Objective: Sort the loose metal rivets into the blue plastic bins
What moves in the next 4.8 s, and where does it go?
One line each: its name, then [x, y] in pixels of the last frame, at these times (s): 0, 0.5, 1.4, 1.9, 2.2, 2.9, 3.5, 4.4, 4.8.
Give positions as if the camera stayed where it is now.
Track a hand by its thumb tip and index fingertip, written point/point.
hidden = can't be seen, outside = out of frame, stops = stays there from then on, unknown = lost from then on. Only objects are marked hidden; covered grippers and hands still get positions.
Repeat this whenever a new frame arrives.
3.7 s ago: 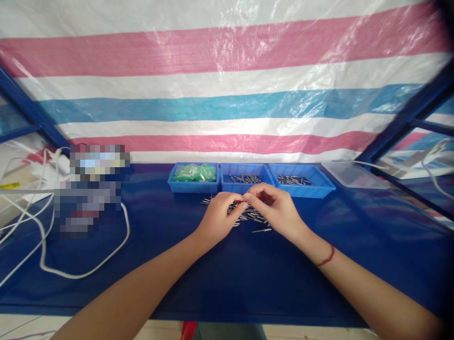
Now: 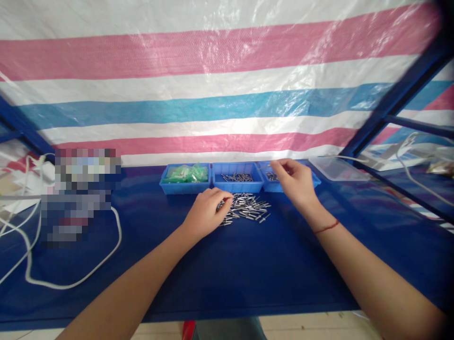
silver metal rivet: hidden hidden [242, 208] [237, 197] [235, 195] [231, 195] [244, 183] hidden hidden
silver metal rivet: hidden hidden [187, 215] [187, 215] [187, 215] [187, 215] [190, 217] [195, 219] [226, 200]
left hand: [231, 202]/[234, 201] [242, 219]/[241, 219] [240, 213]/[237, 207] [241, 209]/[237, 209] [230, 197]/[231, 199] [229, 192]/[230, 192] [229, 198]/[230, 196] [185, 221]/[185, 223] [225, 202]/[224, 204]
right hand: [271, 164]/[269, 170] [261, 175]/[257, 177] [244, 212]/[247, 216] [239, 194]/[240, 197] [241, 196]/[242, 198] [231, 202]/[232, 204] [251, 179]/[250, 185] [251, 196]/[254, 204] [230, 206]/[231, 204]

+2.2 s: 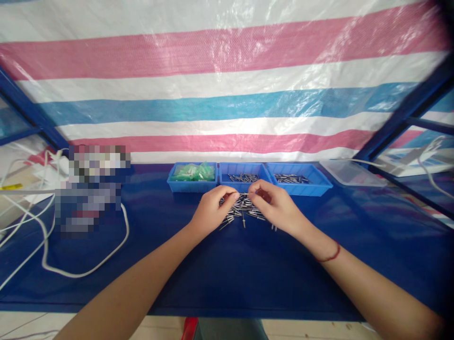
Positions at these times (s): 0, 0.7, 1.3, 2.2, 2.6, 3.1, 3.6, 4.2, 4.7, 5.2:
silver metal rivet: [243, 195] [238, 195] [252, 183] hidden hidden hidden hidden hidden hidden hidden
silver metal rivet: [193, 213] [193, 213] [197, 214] [201, 217] [234, 199] [240, 197] [240, 196] [240, 192] hidden hidden
left hand: [238, 196]/[238, 199] [237, 192]/[237, 192] [236, 198]/[237, 195] [191, 219]/[191, 220] [232, 202]/[231, 204] [241, 202]/[238, 204] [242, 204]/[241, 205] [236, 192]/[236, 191] [239, 204]/[240, 198] [247, 224]/[238, 199]
right hand: [249, 196]/[249, 198] [239, 202]/[239, 204] [260, 179]/[259, 186] [259, 197]/[261, 205] [237, 205]/[238, 204] [243, 194]/[245, 199] [244, 194]/[243, 197] [249, 194]/[243, 193] [286, 168]/[285, 169] [276, 225]/[268, 203]

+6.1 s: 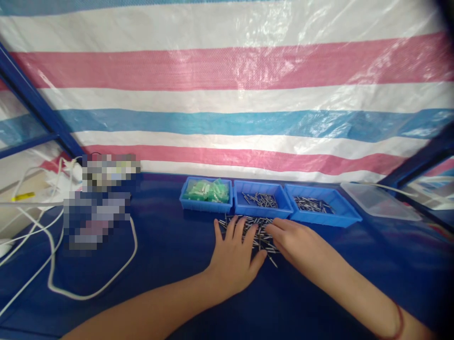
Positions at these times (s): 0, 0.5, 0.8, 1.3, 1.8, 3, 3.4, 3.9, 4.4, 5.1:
silver metal rivet: [268, 232] [277, 225] [260, 234] [256, 239] [259, 237] hidden hidden hidden hidden hidden
left hand: [265, 252]/[259, 228] [263, 241]/[262, 224] [256, 231]/[257, 230] [256, 233]/[253, 234] [256, 232]/[256, 230] [254, 257]/[251, 247] [257, 247]/[254, 245] [260, 240]/[260, 240] [261, 242]/[261, 245] [261, 242]/[259, 240]
right hand: [279, 236]/[271, 242] [284, 228]/[280, 223] [268, 240]/[266, 233] [258, 245]/[250, 246] [261, 244]/[258, 244] [273, 233]/[263, 224] [267, 241]/[257, 239] [262, 242]/[255, 240] [265, 237]/[265, 238] [268, 237]/[264, 236]

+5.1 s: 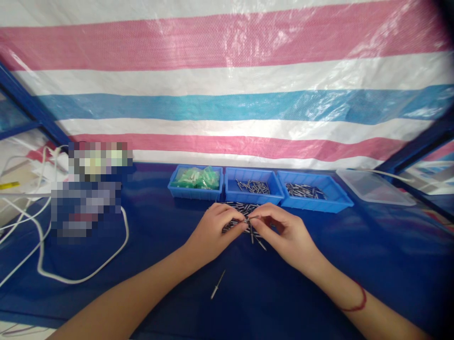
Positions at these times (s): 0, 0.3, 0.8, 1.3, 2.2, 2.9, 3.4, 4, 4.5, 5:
silver metal rivet: [218, 285] [218, 285] [218, 285] [237, 302] [260, 288] [246, 226] [244, 226] [247, 224] [251, 217] hidden
left hand: [247, 227]/[245, 225] [243, 221]/[241, 217] [229, 276]/[218, 262] [238, 307]/[244, 279] [256, 278]/[253, 278] [246, 229]/[245, 224] [242, 222]/[241, 223] [243, 222]/[242, 223] [242, 222]/[243, 223] [238, 233]/[240, 229]
right hand: [253, 221]/[250, 221] [254, 219]/[250, 222] [323, 183]/[324, 185] [284, 197]/[282, 196] [254, 225]/[257, 237] [246, 233]/[248, 246] [245, 233]/[241, 238] [246, 230]/[244, 235] [254, 220]/[253, 224] [331, 178]/[328, 179]

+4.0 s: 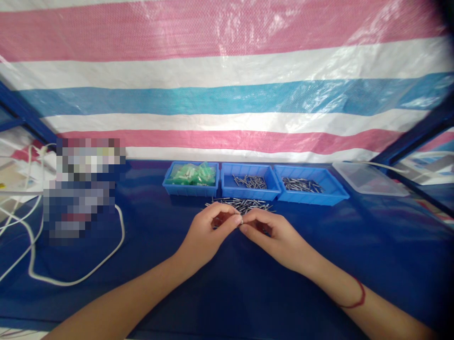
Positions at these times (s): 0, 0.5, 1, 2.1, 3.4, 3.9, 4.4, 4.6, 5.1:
left hand: [239, 219]/[238, 220] [238, 219]/[239, 219] [234, 229]/[237, 225] [235, 216]/[239, 213] [243, 224]/[244, 220] [237, 216]/[238, 215] [236, 225]/[238, 217] [235, 226]/[236, 221] [237, 221]/[237, 220]
right hand: [242, 226]/[241, 231] [250, 217]/[249, 220] [327, 171]/[324, 172] [245, 225]/[239, 224] [248, 220]/[249, 223] [251, 217]/[247, 218] [323, 174]/[321, 177] [320, 179]/[323, 178] [260, 213]/[257, 207]

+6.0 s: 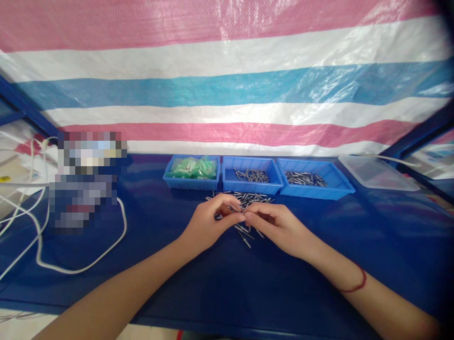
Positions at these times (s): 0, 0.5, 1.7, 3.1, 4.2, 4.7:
silver metal rivet: [238, 212] [241, 215] [295, 172] hidden hidden hidden
silver metal rivet: hidden hidden hidden [244, 213] [305, 162] hidden
left hand: [244, 219]/[241, 208] [243, 214]/[238, 213] [244, 229]/[248, 221] [240, 216]/[239, 218] [239, 224]/[242, 220] [237, 216]/[238, 218]
right hand: [244, 216]/[244, 228] [242, 219]/[239, 228] [299, 176]/[298, 176] [248, 211]/[248, 215] [312, 171]/[310, 175] [283, 186]/[280, 189]

